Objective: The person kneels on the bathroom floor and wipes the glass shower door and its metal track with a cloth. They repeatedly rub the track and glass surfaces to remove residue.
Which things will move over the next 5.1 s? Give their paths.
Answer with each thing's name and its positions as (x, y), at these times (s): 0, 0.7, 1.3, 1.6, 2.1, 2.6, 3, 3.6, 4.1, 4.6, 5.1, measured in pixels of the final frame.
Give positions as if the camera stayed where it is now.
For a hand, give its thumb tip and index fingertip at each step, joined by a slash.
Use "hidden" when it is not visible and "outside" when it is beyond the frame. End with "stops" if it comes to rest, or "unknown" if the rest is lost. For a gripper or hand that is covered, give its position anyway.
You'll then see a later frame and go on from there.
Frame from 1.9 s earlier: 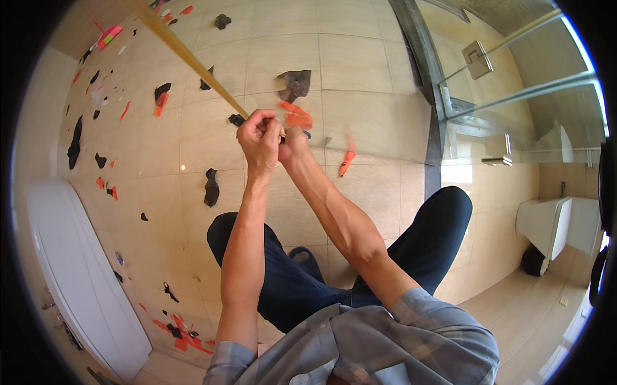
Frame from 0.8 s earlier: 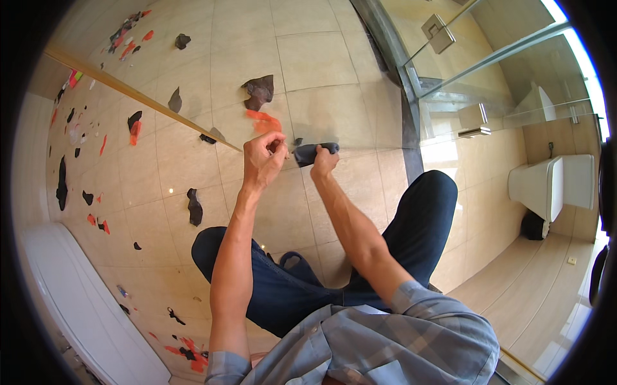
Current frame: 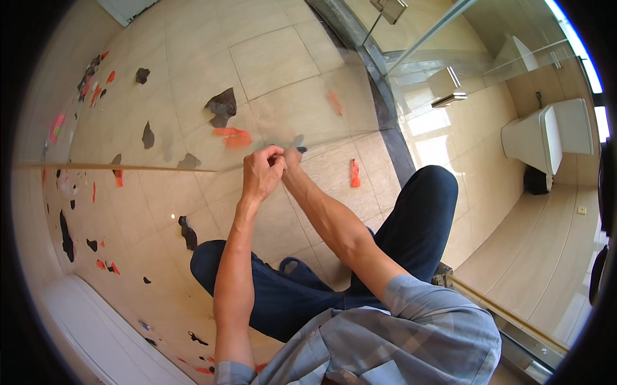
blue-grey cleaning cloth: (301, 150) (353, 128) (377, 115) (409, 116) (404, 123) (375, 136) (358, 137) (295, 139) (353, 150) (290, 150) (364, 100)
left hand: (278, 157)/(282, 154) (303, 157)/(303, 156) (307, 144)/(314, 142) (308, 162)/(311, 156) (317, 162)/(324, 156) (310, 163)/(317, 155) (301, 161)/(308, 153) (280, 169)/(274, 168) (277, 170)/(282, 164) (265, 167)/(271, 168) (341, 231)/(344, 220)
right hand: (291, 144)/(286, 143) (336, 129)/(354, 123) (350, 127)/(374, 112) (395, 115)/(404, 112) (413, 122)/(405, 116) (384, 132)/(375, 126) (370, 128)/(360, 123) (289, 156)/(281, 135) (341, 149)/(345, 142) (304, 137)/(293, 132) (384, 93)/(370, 84)

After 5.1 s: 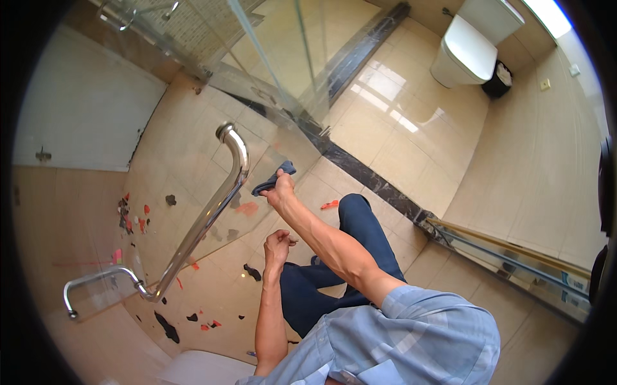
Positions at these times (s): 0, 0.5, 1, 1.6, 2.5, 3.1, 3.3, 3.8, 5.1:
blue-grey cleaning cloth: (274, 179) (416, 162) (470, 85) outside hidden hidden hidden hidden outside
left hand: (285, 239)/(289, 233) (321, 280)/(328, 268) (375, 48)/(370, 54) unknown
right hand: (279, 170)/(273, 168) (444, 160)/(421, 148) (489, 78)/(470, 71) outside unknown

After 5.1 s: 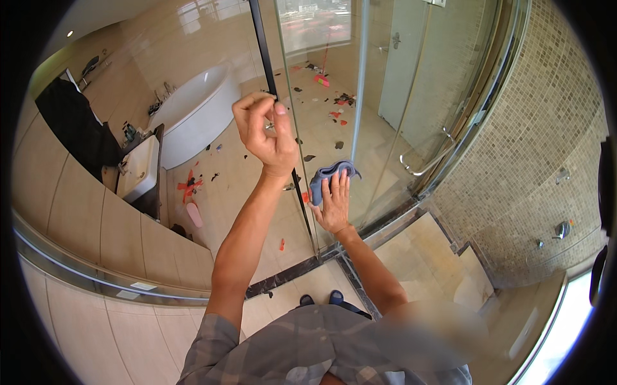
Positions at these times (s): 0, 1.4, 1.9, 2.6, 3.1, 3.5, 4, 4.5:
blue-grey cleaning cloth: (331, 179) (329, 77) (331, 171) (330, 60) (306, 87) (328, 178) (327, 164) (333, 208)
left hand: (278, 107)/(274, 100) (283, 117)/(261, 101) (287, 145)/(263, 134) (291, 151)/(273, 137) (289, 158)/(276, 140) (293, 179)/(282, 163) (299, 228)/(303, 227) (305, 243)/(310, 245)
right hand: (308, 200)/(324, 172) (311, 105)/(323, 71) (324, 187)/(331, 166) (318, 91)/(328, 56) (294, 113)/(284, 87) (316, 192)/(313, 179) (309, 180)/(316, 162) (322, 218)/(337, 203)

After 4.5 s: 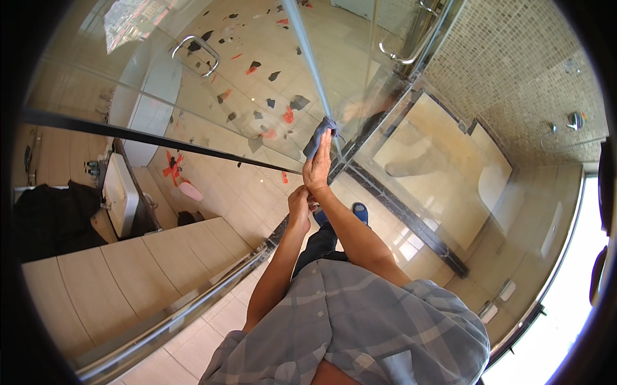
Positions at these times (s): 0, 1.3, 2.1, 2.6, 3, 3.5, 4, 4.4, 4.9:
blue-grey cleaning cloth: (321, 136) (331, 147) (328, 147) (314, 144) (330, 149) (337, 155) (340, 161) (336, 165) (334, 164)
left hand: (305, 186)/(312, 186) (298, 196)/(301, 193) (309, 206)/(307, 201) (302, 193)/(303, 191) (308, 179)/(306, 177) (332, 173)/(334, 174) stops
right hand: (313, 151)/(324, 128) (320, 151)/(327, 147) (321, 150)/(330, 143) (304, 159)/(312, 142) (325, 158)/(330, 146) (332, 164)/(336, 155) (336, 163)/(340, 157) (331, 166)/(331, 166) (328, 167)/(329, 164)

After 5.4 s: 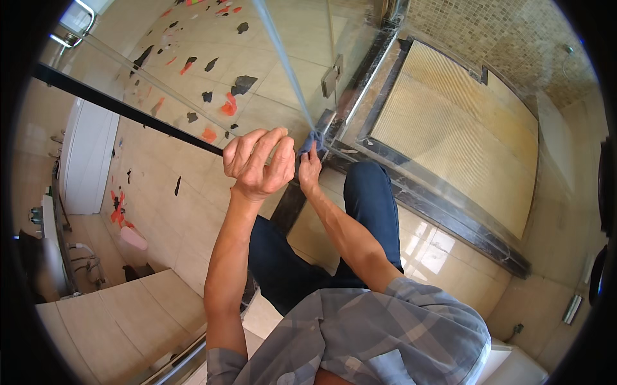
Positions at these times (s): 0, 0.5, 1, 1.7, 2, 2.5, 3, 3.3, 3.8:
blue-grey cleaning cloth: (311, 143) (308, 137) (290, 146) (305, 145) (299, 142) (290, 148) (273, 135) (245, 104) (248, 105)
left hand: (278, 141)/(284, 137) (275, 149)/(279, 147) (242, 179)/(238, 171) (276, 200)/(266, 190) (282, 199)/(272, 189) (282, 195)/(271, 185) (279, 194)/(268, 184) (263, 199)/(249, 191) (267, 195)/(254, 185)
right hand: (305, 152)/(312, 140) (303, 144)/(309, 135) (287, 155)/(290, 149) (303, 143)/(305, 141) (298, 142)/(299, 141) (289, 161)/(288, 153) (272, 147)/(276, 142) (239, 124)/(249, 117) (243, 120)/(253, 117)

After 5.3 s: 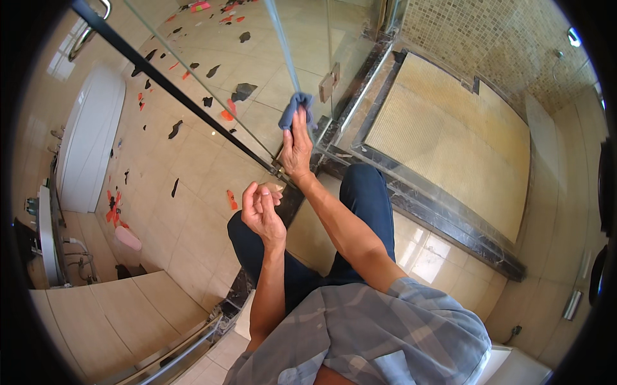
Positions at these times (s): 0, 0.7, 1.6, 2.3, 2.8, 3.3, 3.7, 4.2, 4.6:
blue-grey cleaning cloth: (297, 110) (321, 155) (312, 171) (307, 183) (305, 194) (305, 193) (319, 183) (320, 177) (319, 175)
left hand: (263, 189)/(258, 180) (283, 199)/(277, 190) (328, 209)/(327, 202) (333, 210)/(331, 204) (331, 213)/(329, 207) (328, 197)/(328, 193) (341, 204)/(341, 199) (309, 187)/(302, 180) (309, 185)/(301, 177)
right hand: (286, 130)/(294, 109) (322, 166)/(320, 158) (310, 185)/(309, 172) (306, 193)/(303, 183) (313, 190)/(307, 189) (315, 191)/(309, 191) (316, 186)/(319, 183) (317, 175)/(309, 173) (317, 171)/(311, 170)

